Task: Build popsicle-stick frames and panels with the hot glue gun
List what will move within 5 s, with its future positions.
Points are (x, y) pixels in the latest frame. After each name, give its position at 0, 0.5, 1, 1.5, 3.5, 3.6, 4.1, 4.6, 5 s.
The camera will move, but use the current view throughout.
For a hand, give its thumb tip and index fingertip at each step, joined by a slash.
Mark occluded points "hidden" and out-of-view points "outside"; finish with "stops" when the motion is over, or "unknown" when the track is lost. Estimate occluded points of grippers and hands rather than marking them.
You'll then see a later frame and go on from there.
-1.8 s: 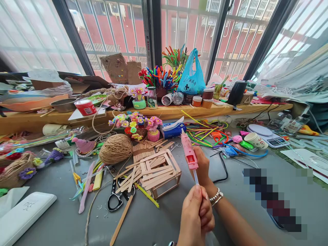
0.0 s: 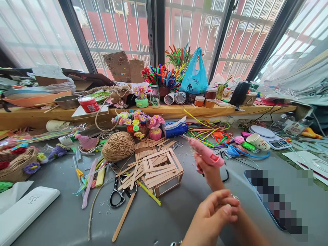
pink hot glue gun: (206, 153) (213, 151) (212, 152) (199, 161) (196, 166) stops
popsicle-stick box frame: (164, 172) (164, 172) (164, 172) (164, 172) hidden (214, 134) stops
flat square popsicle-stick frame: (159, 165) (159, 165) (159, 165) (159, 165) (142, 180) (148, 182) (161, 191) (191, 144) (212, 132)
left hand: (232, 209)/(231, 194) (228, 205)/(232, 203) (229, 208)/(232, 208) (153, 180)/(152, 169) (132, 169)/(136, 170) (136, 169)/(140, 170) (154, 174)/(154, 179) (138, 169)/(141, 174) (141, 171)/(143, 179)
right hand: (194, 155)/(197, 160) (204, 158)/(208, 164) (203, 158)/(207, 164) (194, 160)/(195, 164) unknown

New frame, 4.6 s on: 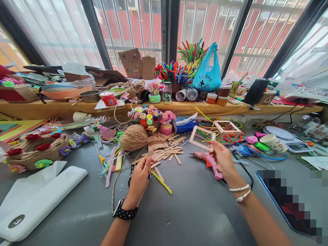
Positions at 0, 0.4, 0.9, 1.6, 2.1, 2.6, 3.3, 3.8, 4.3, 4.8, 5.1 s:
flat square popsicle-stick frame: (202, 139) (225, 129) stops
wooden popsicle stick: hidden hidden (173, 173) (195, 160) (197, 159) (196, 159) (182, 172) stops
wooden popsicle stick: hidden hidden (170, 168) (179, 172) (183, 174) (184, 173) (181, 177) stops
wooden popsicle stick: hidden hidden hidden (178, 167) (181, 169) (177, 172) (170, 176) (169, 183) (168, 181) stops
left hand: (153, 158)/(155, 163) (156, 160)/(157, 167) (170, 170)/(170, 177) (181, 171)/(180, 175) (182, 171)/(182, 174) (181, 168)/(180, 171) (168, 176)/(173, 173) (166, 181)/(174, 178) (165, 179)/(172, 173) (168, 179)/(171, 175) (167, 178)/(170, 175)
right hand: (212, 141)/(209, 143) (219, 133)/(221, 133) (178, 165)/(181, 169) (204, 163)/(203, 163) (205, 163)/(204, 163) (205, 163)/(204, 163) (191, 177)/(191, 176) (191, 178)/(187, 178) (190, 176)/(188, 170) (192, 175)/(190, 172) (191, 175)/(192, 173)

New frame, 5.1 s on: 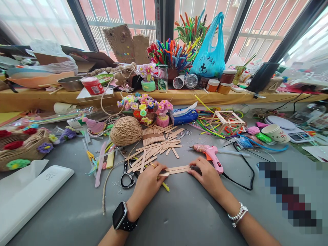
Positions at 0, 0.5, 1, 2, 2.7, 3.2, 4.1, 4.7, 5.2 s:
wooden popsicle stick: (164, 175) (164, 174) (165, 172) (178, 178) (181, 174) (178, 175) stops
left hand: (164, 174)/(167, 170) (164, 174)/(167, 171) (164, 173)/(168, 171) (170, 179)/(180, 167) (166, 181)/(163, 177) (164, 178)/(165, 175) (166, 177)/(167, 170) stops
right hand: (189, 170)/(190, 167) (190, 168)/(191, 170) (190, 168)/(191, 169) (180, 181)/(182, 184) (194, 171)/(195, 178) (190, 171)/(195, 176) (187, 173)/(185, 165) stops

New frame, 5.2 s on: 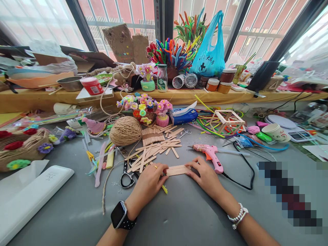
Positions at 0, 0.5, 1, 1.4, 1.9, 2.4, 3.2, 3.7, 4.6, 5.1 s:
wooden popsicle stick: (141, 195) (141, 195) (141, 195) (141, 195) (146, 195) (147, 187) (180, 179) (182, 179) (181, 180) (181, 182)
black power cord: (252, 185) (252, 185) (252, 185) (252, 185) (252, 185) (252, 185) (252, 185) (249, 181) (235, 177) (235, 183)
left hand: (166, 175)/(168, 171) (165, 176)/(168, 172) (163, 173)/(166, 171) (139, 179)/(145, 178) (138, 197)/(142, 198) (142, 191)/(143, 195) (172, 184)/(176, 182) (168, 183)/(173, 182) stops
right hand: (188, 171)/(185, 166) (188, 171)/(185, 166) (188, 171)/(185, 166) (188, 171)/(185, 167) (188, 171)/(186, 167) (188, 171)/(185, 166) (188, 179)/(184, 180) (237, 156)/(243, 160) (233, 152)/(234, 158) (226, 152)/(226, 152)

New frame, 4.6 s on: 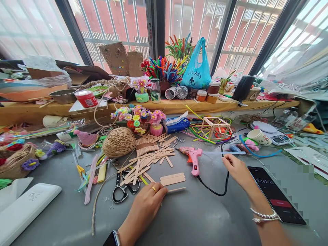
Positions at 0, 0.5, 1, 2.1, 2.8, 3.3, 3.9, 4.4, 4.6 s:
yellow pipe cleaner: (144, 180) (144, 180) (144, 180) (144, 180) (144, 180) (144, 180) (155, 195) (152, 208) (152, 207)
left hand: (163, 193)/(167, 193) (164, 193)/(167, 194) (168, 195)/(167, 197) (159, 191)/(161, 182) (172, 211)/(174, 181) (144, 186)/(153, 180) (151, 177)/(150, 179) (149, 189)/(146, 184) (145, 185)/(144, 183)
right hand: (223, 158)/(225, 164) (217, 158)/(217, 158) (181, 191)/(182, 190) (181, 183)/(184, 178) (180, 184)/(178, 173) stops

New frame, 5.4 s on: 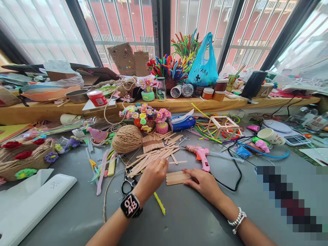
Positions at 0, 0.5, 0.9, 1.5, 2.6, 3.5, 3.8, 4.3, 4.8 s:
wooden popsicle stick: (177, 163) (184, 191) (181, 187) (180, 188) (180, 185) stops
left hand: (163, 166)/(168, 163) (169, 195)/(175, 188) (172, 193)/(170, 196) (172, 192)/(168, 177) (170, 188)/(171, 171) (170, 185)/(174, 174) (174, 195)/(178, 178) (177, 201)/(180, 179) (177, 201)/(177, 175)
right hand: (185, 181)/(183, 170) (191, 193)/(188, 185) (192, 189)/(192, 185) (190, 188)/(193, 178) (188, 184)/(186, 170) (188, 181)/(186, 169) (191, 186)/(186, 171) (189, 190)/(185, 173) (189, 189)/(186, 170)

